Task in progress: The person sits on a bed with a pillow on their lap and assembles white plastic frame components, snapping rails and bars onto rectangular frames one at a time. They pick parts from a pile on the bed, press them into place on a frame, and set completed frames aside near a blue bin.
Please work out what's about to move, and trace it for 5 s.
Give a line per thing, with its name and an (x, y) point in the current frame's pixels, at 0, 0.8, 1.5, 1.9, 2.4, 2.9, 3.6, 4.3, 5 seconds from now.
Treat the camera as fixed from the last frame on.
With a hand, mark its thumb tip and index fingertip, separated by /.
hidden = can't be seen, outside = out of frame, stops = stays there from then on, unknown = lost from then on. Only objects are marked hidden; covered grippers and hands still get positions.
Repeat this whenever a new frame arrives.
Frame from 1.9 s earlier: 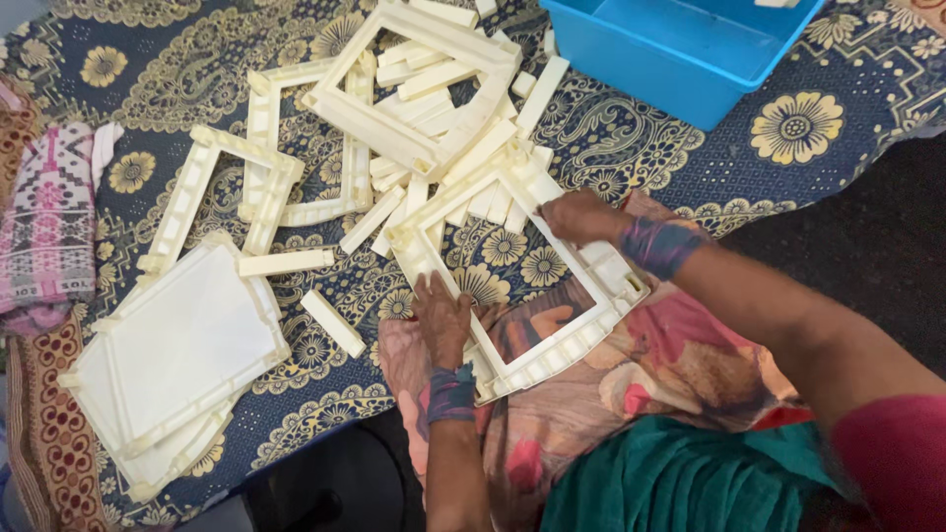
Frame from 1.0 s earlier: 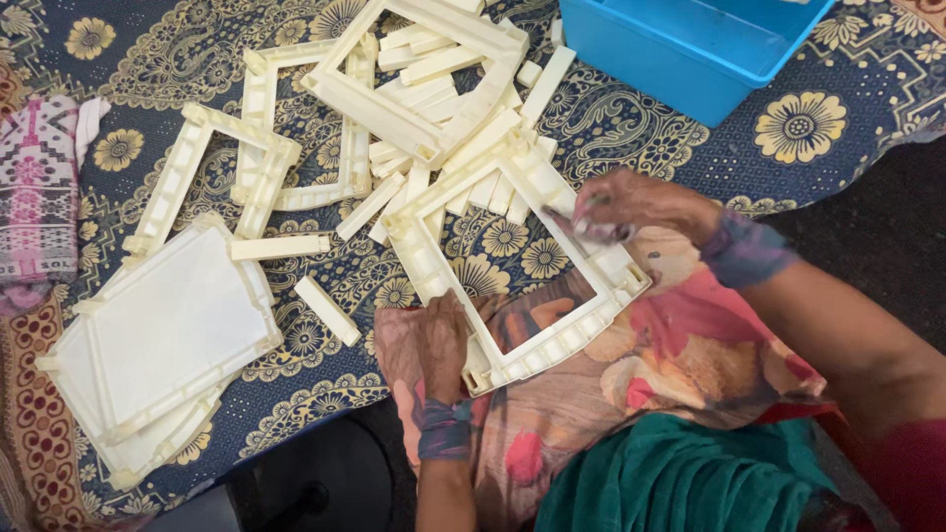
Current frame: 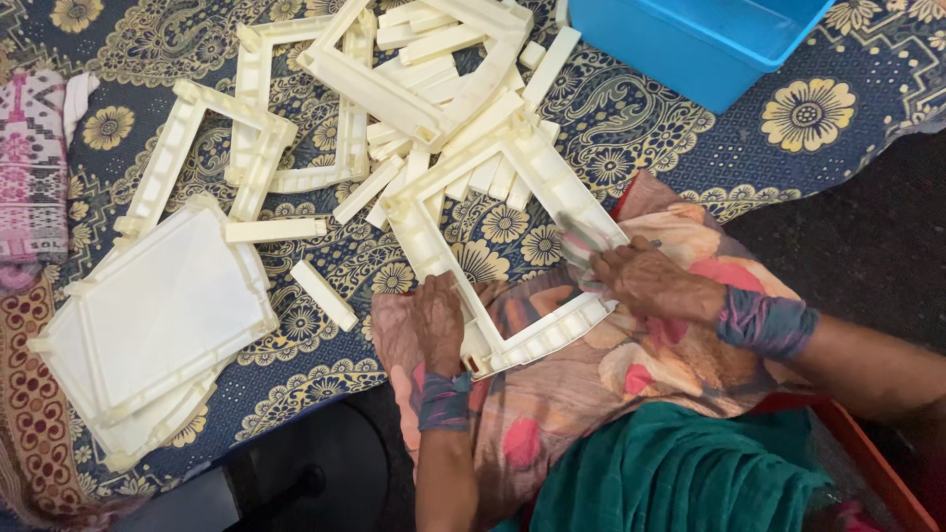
small pink and grey rag: (579, 248) (464, 324) (484, 328) (484, 357) (538, 331) (526, 338) (534, 296) (585, 232) (570, 200)
left hand: (452, 291)/(447, 271) (434, 264)/(450, 260) (447, 274)/(450, 261) (454, 273)/(450, 260) (472, 283)/(450, 256) (469, 287)/(446, 258) (463, 287)/(441, 255) (465, 286)/(445, 258) (471, 288)/(457, 262)
right hand: (610, 299)/(588, 258) (466, 333)/(465, 324) (483, 333)/(470, 322) (523, 384)/(485, 352) (585, 328)/(572, 317) (587, 360)/(568, 346) (576, 339)/(544, 296) (594, 241)/(578, 226) (587, 209)/(580, 204)

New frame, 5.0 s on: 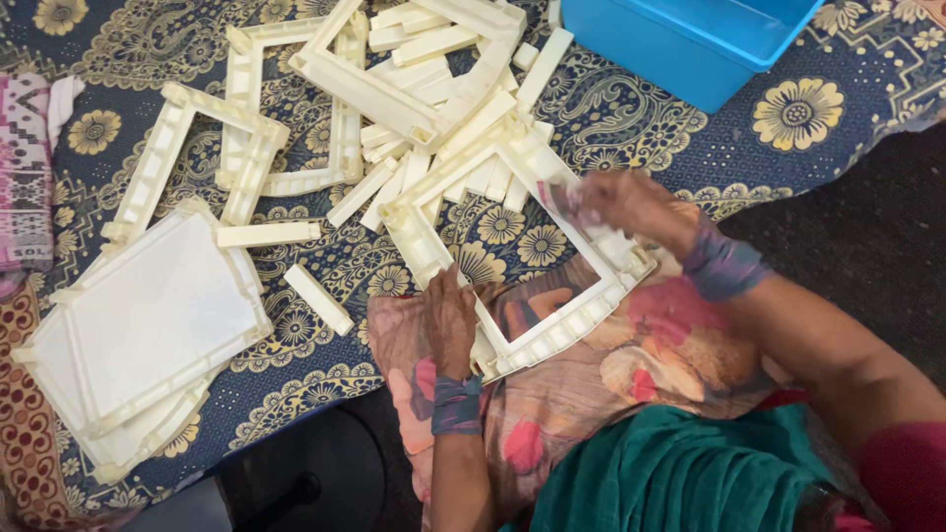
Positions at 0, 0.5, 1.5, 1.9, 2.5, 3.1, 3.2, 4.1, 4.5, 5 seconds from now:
white rectangular plastic frame: (514, 248) (517, 250) (533, 258) (533, 259) (526, 262) (440, 250) (489, 271) (514, 279) (521, 270) (526, 272)
small pink and grey rag: (565, 201) (554, 215) (518, 162) (521, 172) (498, 153) (620, 96) (620, 90) (554, 271) (504, 163) (395, 242)
left hand: (467, 290)/(453, 265) (471, 291)/(455, 266) (477, 290)/(461, 265) (483, 290)/(457, 261) (432, 309)/(467, 287) (546, 240)/(477, 202) (581, 242)/(520, 214) (465, 306)/(423, 275) (476, 304)/(441, 270) (487, 310)/(452, 277)
right hand: (582, 210)/(574, 205) (553, 214)/(551, 198) (527, 141)/(525, 147) (522, 165)/(518, 155) (516, 165)/(493, 152) (625, 87)/(619, 75) (629, 80)/(621, 69) (590, 307)/(566, 280) (517, 169)/(503, 151) (385, 250)/(375, 248)

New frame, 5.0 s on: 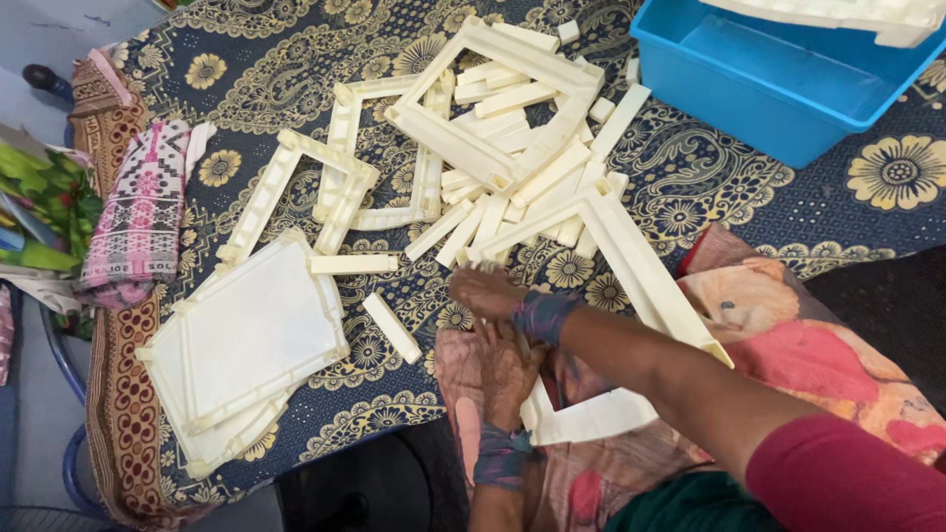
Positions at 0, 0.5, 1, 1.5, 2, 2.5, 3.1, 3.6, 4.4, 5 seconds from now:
white rectangular plastic frame: (588, 313) (588, 311) (578, 308) (578, 311) (578, 306) (580, 305) (586, 308) (583, 307) (558, 288) (592, 217)
small pink and grey rag: (461, 275) (623, 237) (643, 283) (666, 334) hidden hidden hidden hidden (635, 247) (621, 278)
left hand: (547, 348)/(513, 312) (539, 338)/(509, 308) (544, 378)/(509, 338) (548, 383)/(519, 350) (529, 369)/(511, 338) (546, 382)/(514, 337) (548, 387)/(515, 344) (546, 384)/(512, 345) (524, 378)/(469, 335) (610, 335)/(601, 306)
right hand: (451, 282)/(443, 279) (634, 253)/(620, 238) (632, 269)/(619, 239) (681, 388)/(657, 350) (584, 437)/(556, 421) (646, 229)/(622, 203) (655, 286)/(626, 261) (619, 248)/(600, 227) (638, 236)/(623, 226) (617, 278)/(576, 225)

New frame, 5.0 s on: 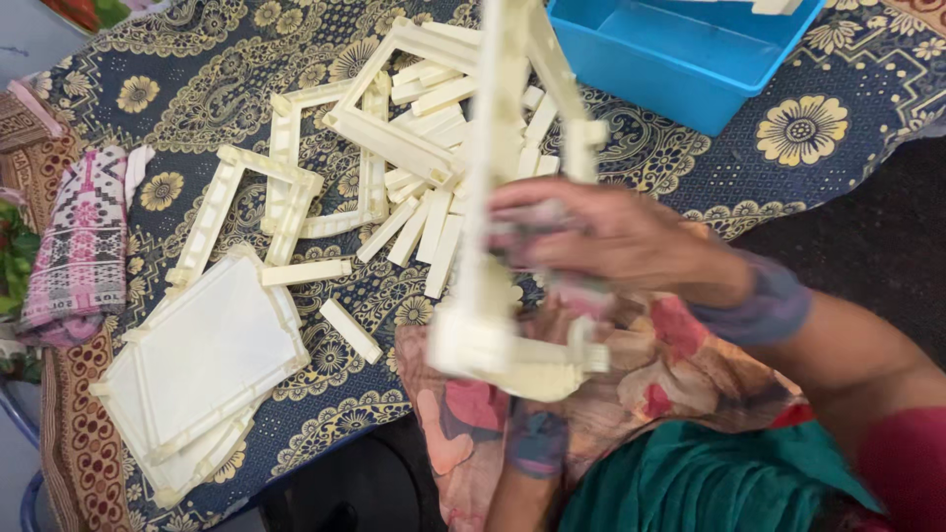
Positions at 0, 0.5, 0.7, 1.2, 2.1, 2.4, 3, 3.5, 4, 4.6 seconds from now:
white rectangular plastic frame: (529, 199) (541, 277) (546, 276) (548, 284) (545, 280) (546, 275) (564, 282) (556, 299) (562, 296) (564, 296)
small pink and grey rag: (550, 251) (518, 357) (592, 291) (612, 234) (595, 212) (602, 236) (567, 232) (583, 239) (520, 191) (512, 196)
left hand: (564, 313)/(555, 287) (532, 339)/(546, 312) (449, 368)/(485, 324) (460, 362)/(479, 339) (462, 366)/(484, 342) (462, 360)/(484, 330) (456, 409)/(480, 382) (516, 334)/(475, 300) (511, 334)/(477, 305) (517, 333)/(483, 304)
right hand: (544, 252)/(505, 206) (581, 377)/(546, 367) (622, 290)/(594, 278) (623, 279)/(618, 268) (609, 188)/(610, 187) (629, 262)/(618, 242) (597, 219)/(570, 206) (606, 279)/(589, 254) (532, 189)/(533, 184) (530, 201)/(516, 169)

